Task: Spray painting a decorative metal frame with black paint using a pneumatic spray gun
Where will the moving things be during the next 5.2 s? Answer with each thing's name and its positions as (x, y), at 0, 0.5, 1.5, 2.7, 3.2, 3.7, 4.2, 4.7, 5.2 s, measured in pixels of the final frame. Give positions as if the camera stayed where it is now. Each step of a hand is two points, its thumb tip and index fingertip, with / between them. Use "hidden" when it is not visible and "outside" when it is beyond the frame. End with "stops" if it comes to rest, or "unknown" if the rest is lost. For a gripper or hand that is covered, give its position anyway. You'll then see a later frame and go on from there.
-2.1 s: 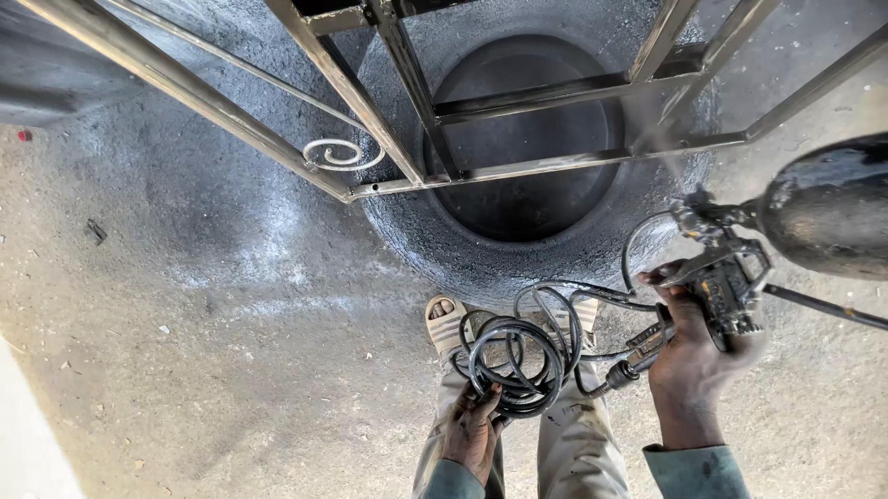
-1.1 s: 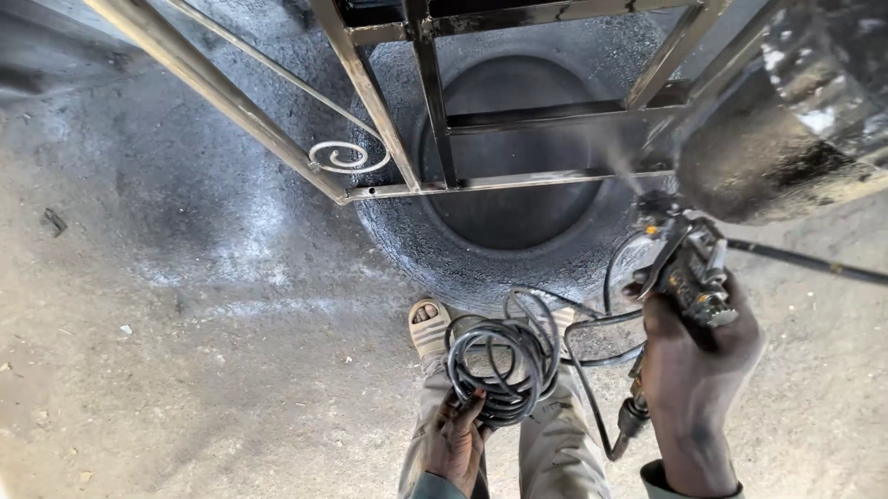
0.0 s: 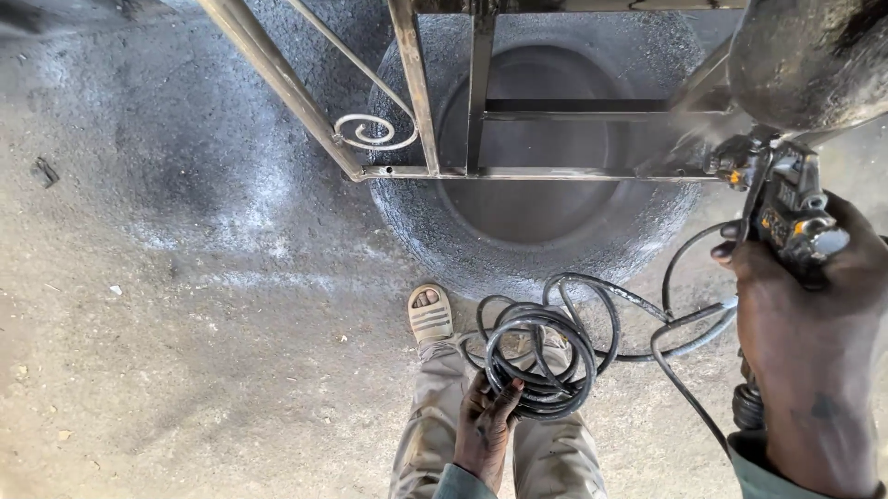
paint spray gun with cup: (798, 125) (632, 203) (704, 216) (734, 239) (826, 256) (818, 254) (841, 270) outside outside
coiled black air hose: (541, 356) (507, 340) (558, 340) (567, 348) (657, 353) (646, 345) (638, 349) (624, 339) (658, 302)
left hand: (521, 384)/(513, 369) (495, 368)/(485, 350) (541, 368)/(530, 352) (554, 374)/(544, 352) (638, 380)/(626, 366) (632, 372)/(614, 352) (619, 372)/(599, 347) (600, 355)/(590, 334) (635, 326)/(616, 300)
right hand: (742, 252)/(753, 211) (588, 288)/(586, 290) (673, 282)/(673, 268) (673, 292)/(674, 285) (760, 298)/(777, 284) (744, 307)/(765, 291) (783, 313)/(796, 300) (788, 310)/(844, 296) (838, 267)/outside

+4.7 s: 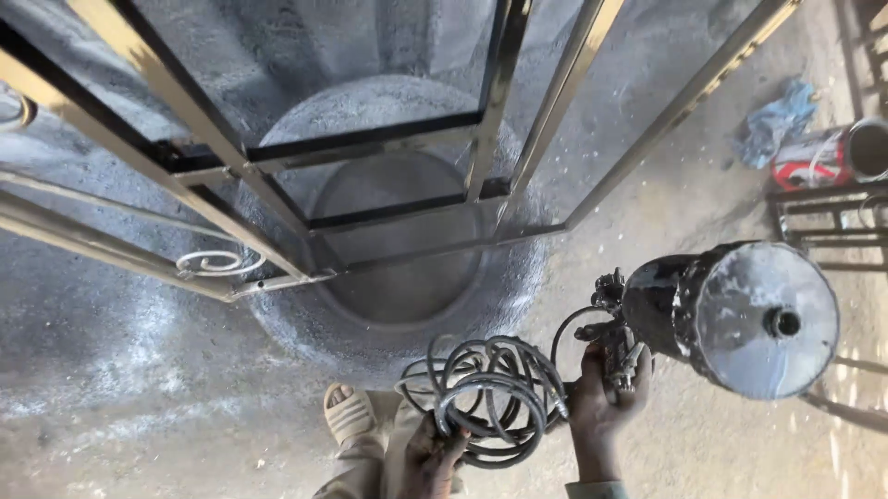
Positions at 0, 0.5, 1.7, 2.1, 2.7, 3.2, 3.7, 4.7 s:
paint spray gun with cup: (673, 319) (697, 283) (615, 252) (663, 234) (883, 135) outside hidden hidden
coiled black air hose: (488, 405) (503, 365) (485, 351) (498, 340) (527, 316) (583, 264) (786, 142) hidden
left hand: (468, 427)/(461, 407) (483, 394)/(472, 370) (472, 383)/(468, 380) (477, 376)/(473, 367) (486, 373)/(483, 353) (528, 354)/(523, 315) (684, 341)/(635, 228) unknown
right hand: (591, 352)/(626, 330) (612, 308)/(649, 288) (585, 297)/(594, 283) (615, 286)/(634, 268) (719, 233)/(780, 209) outside unknown

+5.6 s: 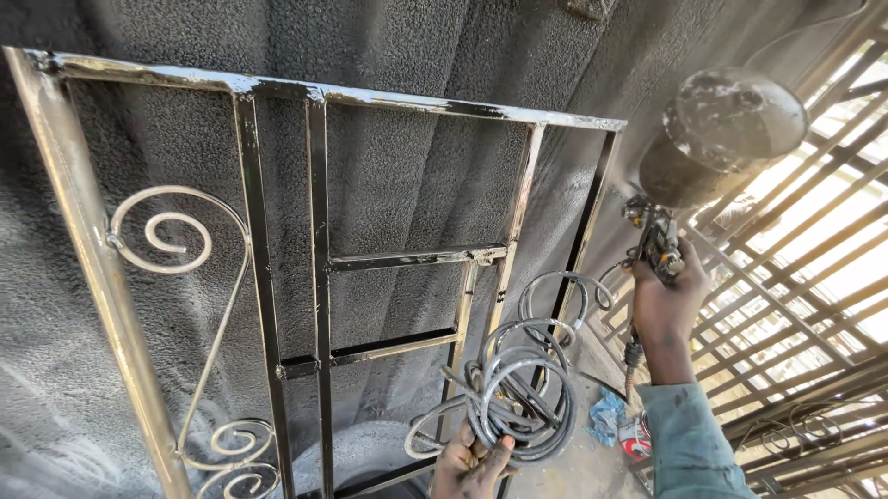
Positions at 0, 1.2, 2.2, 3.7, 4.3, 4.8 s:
paint spray gun with cup: (680, 180) (580, 334) (534, 321) (493, 461) (488, 494) outside
coiled black air hose: (516, 395) outside outside outside outside outside
left hand: (508, 437)/(490, 406) outside outside outside outside outside
right hand: (628, 265)/(663, 231) (539, 420)/(548, 389) (489, 401)/(510, 372) outside/(470, 494) outside outside

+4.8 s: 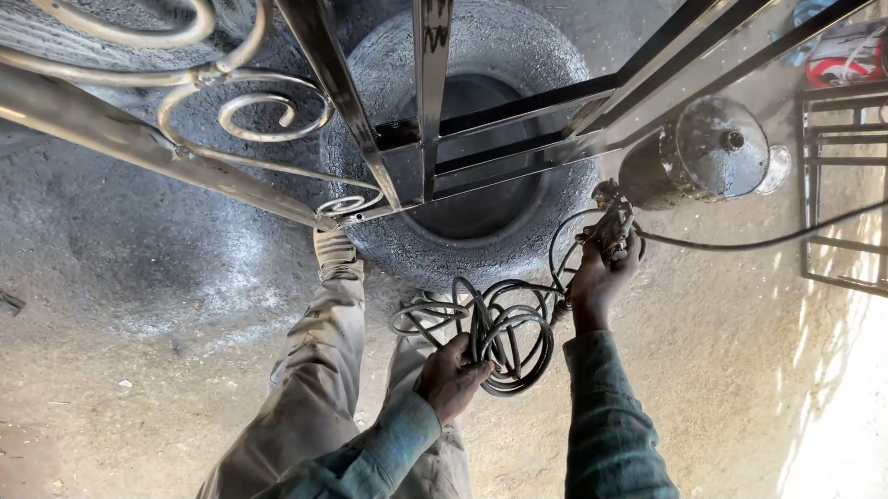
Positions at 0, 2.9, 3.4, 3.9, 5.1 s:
coiled black air hose: (502, 338) hidden hidden outside outside

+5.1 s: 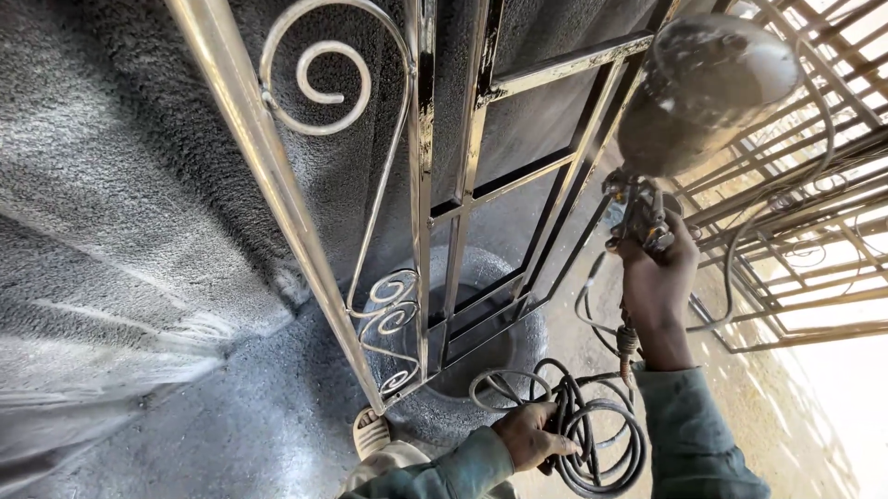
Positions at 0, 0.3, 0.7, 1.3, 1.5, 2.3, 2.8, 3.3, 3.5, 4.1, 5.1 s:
paint spray gun with cup: (666, 146) (702, 135) (616, 229) (573, 277) (591, 262) (576, 292) (548, 316) (559, 319) (559, 321) (535, 349) (485, 396)
coiled black air hose: (590, 437) (587, 428) (566, 446) (537, 446) (536, 445) (505, 419) (509, 436) (513, 447) (510, 452) (496, 473) outside
left hand: (574, 446)/(575, 438) (572, 440)/(573, 432) (558, 461)/(555, 457) (533, 463)/(530, 462) (527, 465)/(525, 464) (498, 445)/(495, 443) (505, 455)/(499, 450) (507, 468)/(501, 464) (505, 472)/(500, 469) (486, 492)/(479, 488) outside
right hand: (618, 239)/(640, 202) (638, 218)/(655, 189) (577, 291)/(595, 267) (571, 323)/(567, 312) (580, 313)/(575, 298) (543, 337)/(551, 321) (549, 354)/(545, 345) (555, 358)/(548, 346) (558, 357)/(552, 346) (514, 405)/(517, 389) (468, 433)/(475, 419)

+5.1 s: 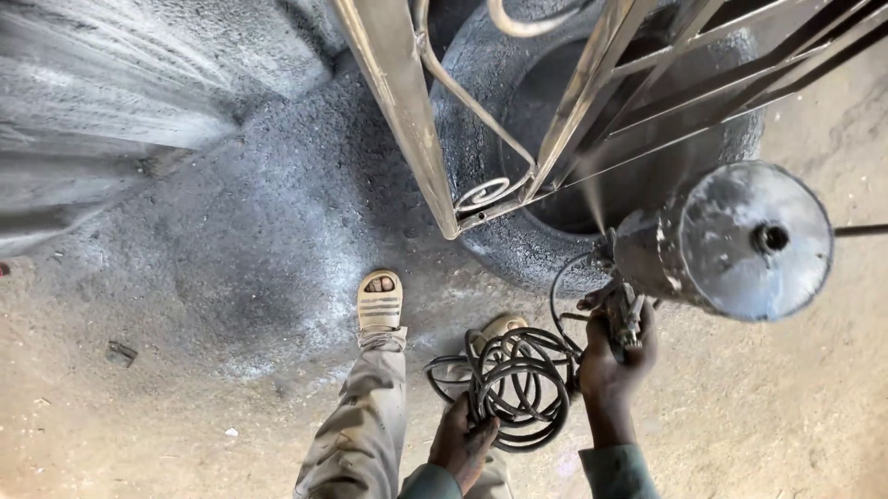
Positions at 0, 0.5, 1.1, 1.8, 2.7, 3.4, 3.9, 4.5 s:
paint spray gun with cup: (673, 261) (630, 234) (695, 239) (743, 296) (627, 245) (560, 256) (578, 259) (572, 273)
coiled black air hose: (516, 388) (517, 382) (518, 385) (514, 382) (512, 389) (487, 402) (487, 400) (499, 410)
left hand: (498, 418)/(495, 405) (499, 410)/(497, 400) (493, 408)/(486, 398) (488, 410)/(485, 390) (488, 420)/(486, 412) (467, 428)/(462, 425) (466, 427)/(464, 415) (484, 441)/(468, 421)
right hand: (618, 318)/(635, 295) (592, 298)/(609, 276) (618, 313)/(649, 282) (644, 348)/(656, 340) (576, 318)/(589, 297) (527, 334)/(539, 312) (543, 337)/(557, 311) (539, 374)/(556, 340)

